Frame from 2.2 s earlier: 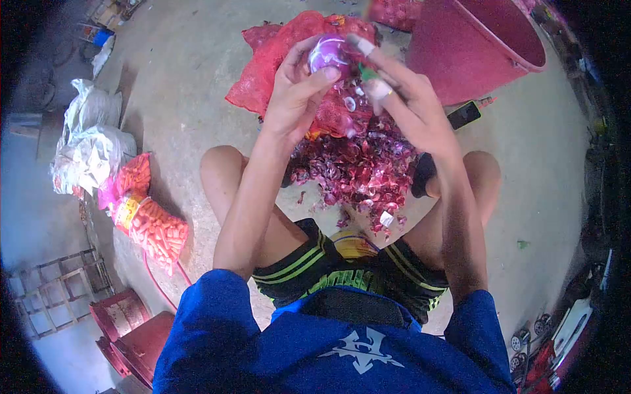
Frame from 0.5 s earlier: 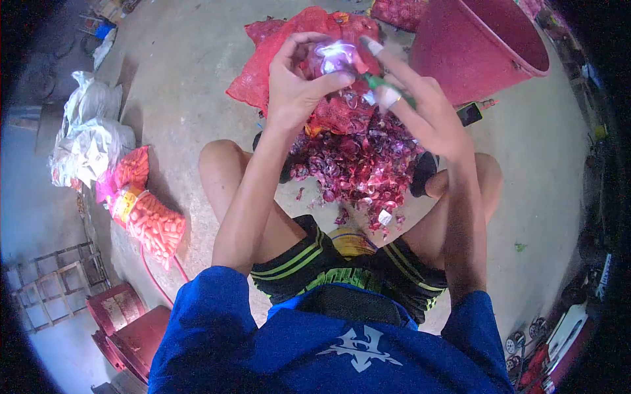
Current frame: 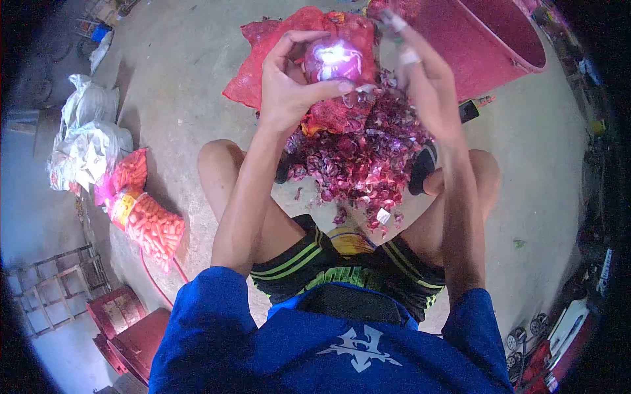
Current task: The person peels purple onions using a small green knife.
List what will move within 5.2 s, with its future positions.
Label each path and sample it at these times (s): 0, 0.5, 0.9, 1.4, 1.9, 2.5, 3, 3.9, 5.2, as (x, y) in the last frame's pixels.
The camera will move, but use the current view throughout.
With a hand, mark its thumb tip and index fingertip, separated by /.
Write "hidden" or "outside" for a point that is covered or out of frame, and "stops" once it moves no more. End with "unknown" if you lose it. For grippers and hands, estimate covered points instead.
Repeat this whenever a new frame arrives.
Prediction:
small green knife: (396, 41) (397, 49) (421, 51) (437, 50) (441, 44) (455, 44) (432, 43) (377, 70) (368, 65)
purple onion: (333, 63) (328, 42) (349, 57) (364, 59) (371, 67) (348, 53) (357, 63) (335, 58) (338, 51)
left hand: (351, 84)/(323, 35) (315, 51)/(316, 29) (358, 76)/(340, 31) (365, 78)/(358, 35) (384, 85)/(365, 39) (322, 58)/(339, 35) (378, 72)/(356, 40) (345, 74)/(326, 36) (353, 76)/(325, 28)
right hand: (399, 58)/(389, 25) (383, 71)/(388, 29) (382, 62)/(402, 20) (399, 46)/(412, 26) (398, 47)/(413, 17) (426, 37)/(431, 25) (391, 55)/(405, 21) (382, 82)/(370, 42) (380, 75)/(371, 38)

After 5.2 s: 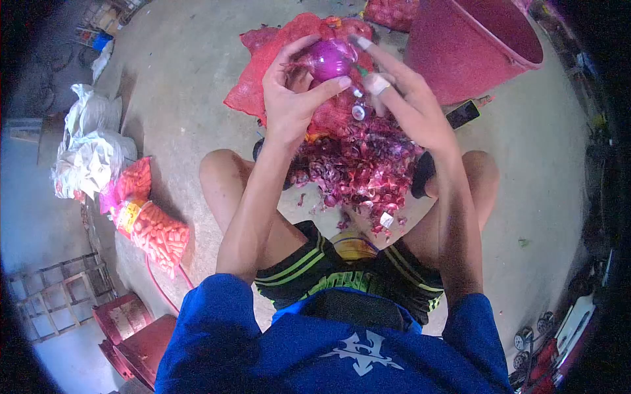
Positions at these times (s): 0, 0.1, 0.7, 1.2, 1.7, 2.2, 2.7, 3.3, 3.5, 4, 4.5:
small green knife: (362, 72) (360, 73) (379, 56) (355, 67) (386, 54) (365, 55) (366, 73) (365, 79) (368, 78) stops
purple onion: (331, 59) (331, 60) (304, 48) (323, 52) (319, 50) (329, 54) (314, 60) (322, 61) (323, 62) (330, 66) (327, 60)
left hand: (347, 84)/(318, 37) (348, 85)/(319, 39) (310, 65)/(290, 30) (316, 65)/(306, 35) (314, 63)/(303, 33) (310, 64)/(319, 44) (323, 77)/(299, 37) (332, 80)/(309, 43) (317, 69)/(311, 42) (316, 62)/(327, 48) (312, 62)/(321, 49)
right hand: (374, 82)/(364, 45) (370, 85)/(358, 47) (381, 60)/(376, 43) (361, 86)/(355, 38) (389, 62)/(393, 42) (366, 65)/(361, 36) (378, 85)/(373, 38) (369, 91)/(368, 39) (373, 90)/(371, 38) (377, 92)/(374, 42) (380, 88)/(375, 36)

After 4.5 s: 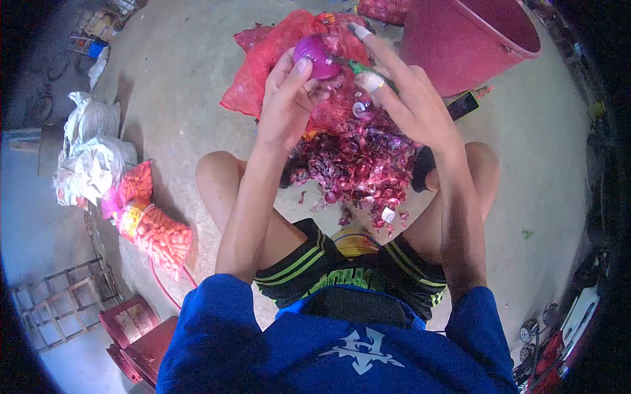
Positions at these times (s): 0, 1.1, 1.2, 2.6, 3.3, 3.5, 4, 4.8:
small green knife: (359, 69) (369, 73) (371, 71) (352, 88) (373, 61) (348, 76) (349, 75) (363, 80)
purple onion: (317, 57) (295, 67) (293, 68) (315, 74) (300, 63) (314, 71) stops
left hand: (300, 60)/(310, 46) (258, 49)/(320, 62) (257, 49)/(321, 65) (286, 49)/(327, 76) (270, 48)/(311, 54) (284, 52)/(322, 61) (285, 49)/(329, 60) (332, 84)/(301, 49)
right hand: (371, 83)/(363, 30) (376, 88)/(366, 39) (377, 85)/(370, 35) (368, 104)/(341, 66) (377, 67)/(362, 31) (351, 89)/(333, 44) (366, 86)/(341, 52) (364, 93)/(351, 43)

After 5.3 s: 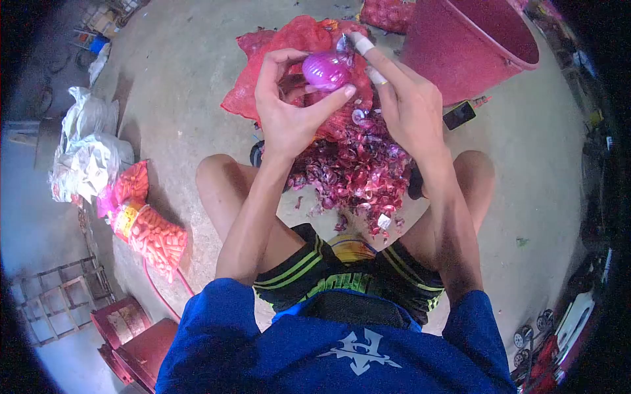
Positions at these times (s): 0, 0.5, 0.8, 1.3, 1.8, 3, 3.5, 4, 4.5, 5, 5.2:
small green knife: (368, 67) (382, 50) (379, 59) (373, 74) hidden (431, 105) (430, 97) (424, 113) (413, 70) (384, 76) (369, 94)
purple onion: (326, 71) (317, 75) (313, 72) (322, 85) (356, 111) hidden hidden hidden hidden hidden hidden
purple onion: hidden hidden hidden hidden hidden hidden hidden (289, 91) (353, 94) (322, 75) (332, 78)
left hand: (352, 89)/(307, 56) (338, 85)/(305, 63) (333, 86)/(297, 52) (341, 109)/(309, 61) (359, 139)/(366, 88) (290, 74)/(290, 77) (290, 66)/(290, 65) (299, 92)/(299, 94) (367, 92)/(353, 63) (344, 96)/(323, 60) (354, 103)/(334, 57)
right hand: (380, 78)/(362, 46) (392, 57)/(389, 33) (374, 71)/(377, 38) (372, 80)/(374, 53) (411, 85)/(409, 59) (433, 118)/(428, 86) (426, 105)/(432, 88) (427, 126)/(423, 102) (381, 81)/(390, 47) (393, 91)/(383, 64) (382, 102)/(378, 54)

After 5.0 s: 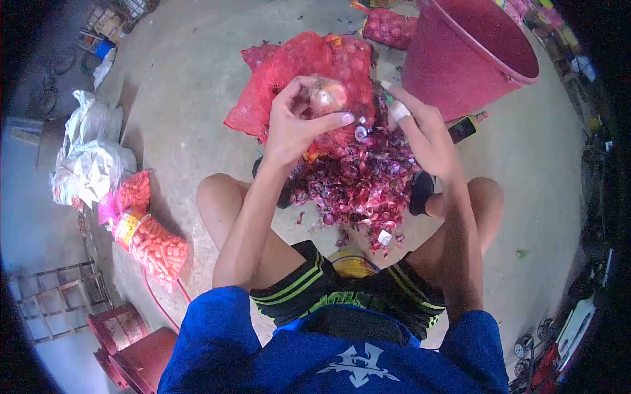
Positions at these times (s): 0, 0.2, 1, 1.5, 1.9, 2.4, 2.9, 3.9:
small green knife: (387, 98) (374, 118) (374, 114) (372, 110) (371, 106) (366, 102) (387, 105) (369, 105)
purple onion: (327, 98) (337, 101) (345, 104) (342, 104) (344, 99) (340, 96) (332, 85) (311, 73)
left hand: (349, 119)/(328, 81) (359, 126)/(340, 80) (351, 128)/(345, 84) (357, 123)/(341, 91) (359, 119)/(336, 80) (351, 117)/(331, 76) (344, 103)/(325, 63) (304, 86)/(305, 62)
right hand: (396, 114)/(387, 86) (386, 126)/(383, 78) (380, 125)/(376, 78) (376, 122)/(368, 82) (377, 122)/(368, 81) (373, 116)/(367, 82) (390, 97)/(379, 72) (372, 118)/(379, 70)

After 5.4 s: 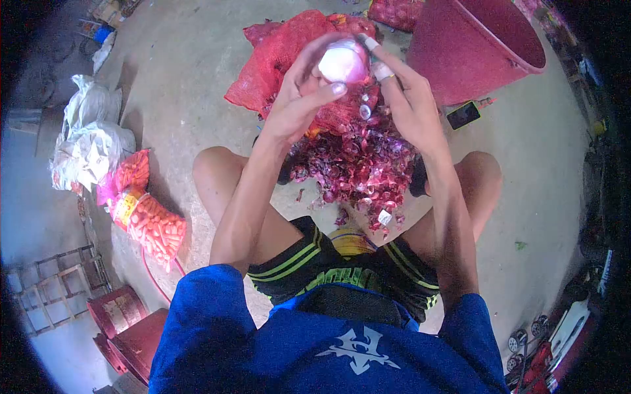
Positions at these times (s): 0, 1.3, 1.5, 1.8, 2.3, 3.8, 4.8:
small green knife: (373, 61) (435, 60) (423, 62) (441, 63) (477, 64) (407, 109) (429, 111)
purple onion: (343, 64) (384, 73) (370, 84) (374, 85) (361, 85) hidden hidden
left hand: (346, 82)/(342, 44) (366, 78)/(360, 59) (373, 81)/(368, 61) (379, 91)/(377, 55) (369, 92)/(366, 62) outside (306, 77)/(301, 66)
right hand: (382, 74)/(370, 47) (403, 60)/(416, 31) (389, 67)/(399, 37) (407, 55)/(418, 34) (436, 59)/(443, 37) (405, 124)/(411, 108) (434, 124)/(428, 95)

